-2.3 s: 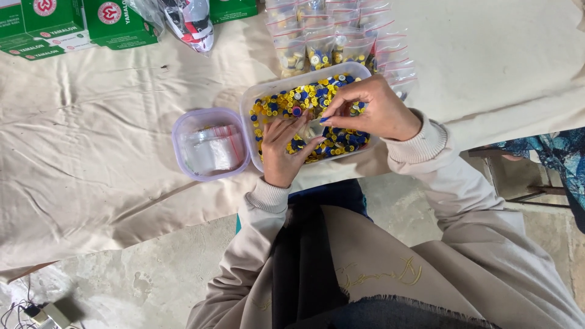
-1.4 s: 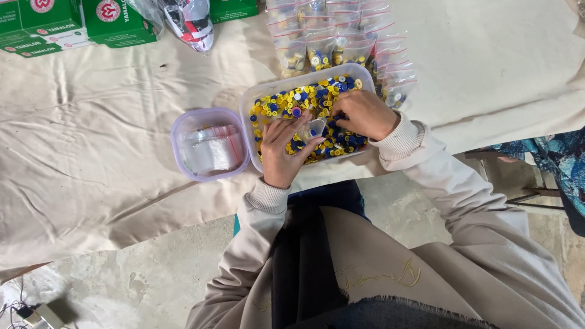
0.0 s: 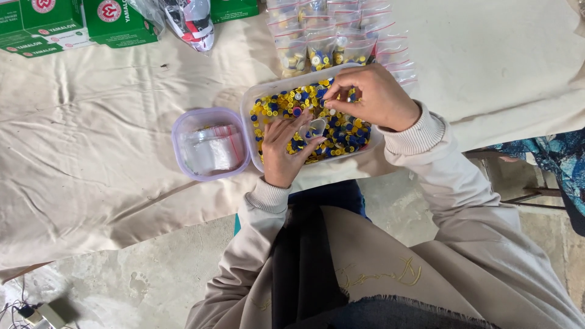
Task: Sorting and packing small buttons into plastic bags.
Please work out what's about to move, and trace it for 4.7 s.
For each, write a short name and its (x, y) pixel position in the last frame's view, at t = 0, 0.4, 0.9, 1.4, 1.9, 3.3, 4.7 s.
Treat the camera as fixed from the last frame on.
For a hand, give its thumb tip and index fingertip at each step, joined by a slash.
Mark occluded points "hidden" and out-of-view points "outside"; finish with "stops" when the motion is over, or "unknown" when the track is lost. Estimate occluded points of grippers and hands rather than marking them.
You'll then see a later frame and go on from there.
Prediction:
small clear zip bag of buttons: (312, 131) (312, 130) (313, 130) (311, 129) (311, 129) (314, 129) (316, 102)
left hand: (322, 138)/(308, 113) (322, 136)/(308, 111) (323, 137)/(308, 112) (322, 136)/(306, 113) (322, 138)/(307, 112) (322, 139)/(308, 113) (315, 97)/(318, 98)
right hand: (328, 102)/(328, 100) (332, 115)/(333, 111) (331, 117)/(327, 113) (312, 128)/(310, 115) (366, 105)/(356, 103) (335, 126)/(336, 122) (317, 88)/(311, 80)

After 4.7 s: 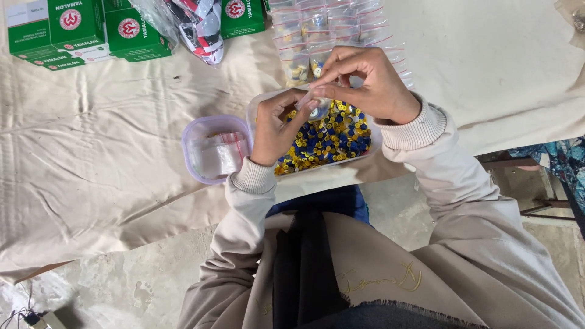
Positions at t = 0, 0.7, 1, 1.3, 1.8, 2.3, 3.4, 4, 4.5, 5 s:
small clear zip bag of buttons: (314, 103) (303, 93) (307, 94) (304, 61) (295, 72) stops
small clear zip bag with red seal: hidden hidden hidden hidden hidden hidden (284, 127) (303, 123) (288, 124) (299, 124)
left hand: (315, 102)/(319, 103) (311, 94)/(320, 89) (319, 104)/(315, 87) (241, 90)/(229, 66) (217, 138)/(216, 126) (224, 142)/(227, 147) (302, 138)/(287, 143) (301, 143)/(306, 152) (299, 133)/(298, 146) (285, 131)/(285, 132)
right hand: (317, 92)/(311, 85) (303, 84)/(302, 82) (303, 85)/(304, 80) (298, 51)/(301, 45) (300, 73)/(298, 72) (304, 57)/(307, 48) (304, 131)/(309, 131) (307, 149)/(311, 144) (313, 126)/(308, 134) (324, 122)/(323, 121)

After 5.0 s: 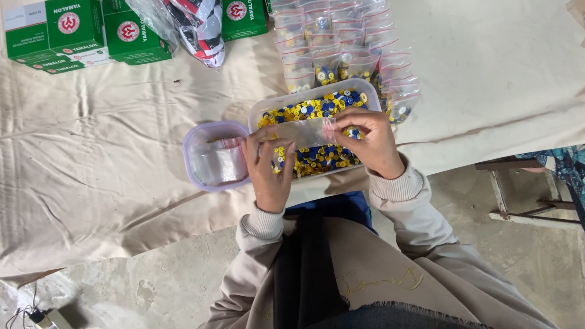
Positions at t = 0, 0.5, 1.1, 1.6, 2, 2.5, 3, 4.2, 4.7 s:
small clear zip bag with red seal: (303, 133) (312, 126) (319, 127) (311, 139) stops
left hand: (289, 141)/(289, 142) (285, 133)/(282, 124) (328, 132)/(318, 112) (321, 145)/(303, 125) (323, 147)/(303, 125) (323, 147)/(303, 124) (327, 150)/(310, 127) (323, 147)/(304, 126) (322, 148)/(305, 126)
right hand: (329, 131)/(328, 130) (336, 131)/(337, 116) (320, 132)/(326, 117) (354, 124)/(353, 119) (356, 137)/(351, 130) (355, 137)/(355, 131) (350, 130)/(346, 126) (346, 143)/(346, 136) (337, 131)/(337, 126)

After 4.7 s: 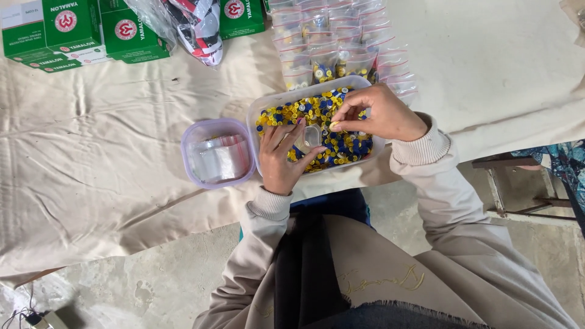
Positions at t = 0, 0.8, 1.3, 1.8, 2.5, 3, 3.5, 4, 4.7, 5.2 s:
right hand: (335, 127)/(335, 122) (338, 104)/(339, 108) (335, 101)/(350, 111) (339, 106)/(348, 108) (317, 132)/(314, 129) (338, 108)/(332, 100) (334, 109)/(334, 106) (335, 109)/(337, 107) (313, 119)/(310, 113) (338, 112)/(330, 105)

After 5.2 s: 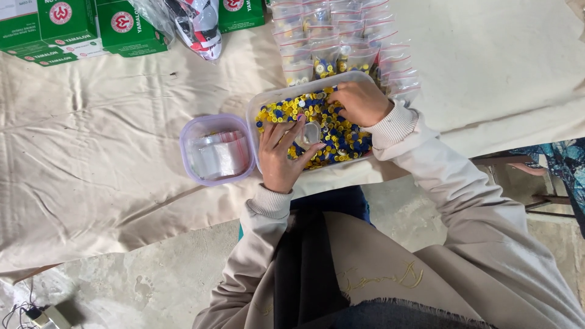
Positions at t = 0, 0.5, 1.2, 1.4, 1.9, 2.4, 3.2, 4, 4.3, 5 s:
small blue button: hidden hidden (341, 109) (324, 126) hidden hidden hidden hidden hidden hidden
right hand: (339, 108)/(331, 101) (336, 112)/(338, 106) (338, 117)/(336, 109) (322, 132)/(319, 126) (324, 123)/(311, 102) (353, 94)/(350, 96) (331, 118)/(329, 107) (322, 103)/(319, 100) (339, 110)/(337, 107) (317, 123)/(315, 119)

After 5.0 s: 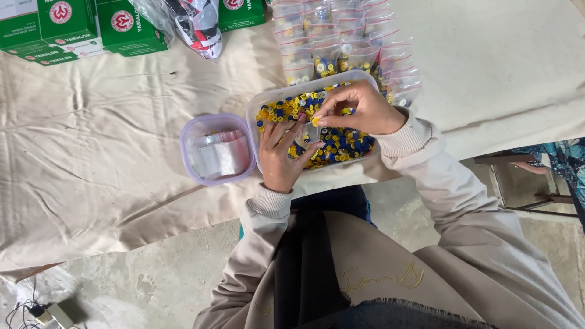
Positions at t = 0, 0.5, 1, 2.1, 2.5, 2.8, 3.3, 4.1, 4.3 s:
small yellow button: (316, 122) (306, 138) hidden hidden hidden hidden hidden hidden hidden
right hand: (317, 123)/(315, 118) (324, 110)/(323, 108) (327, 124)/(329, 123) (311, 130)/(309, 120) (320, 114)/(320, 113) (317, 128)/(318, 119) (327, 115)/(328, 117) (328, 118)/(328, 115) (337, 136)/(335, 132)

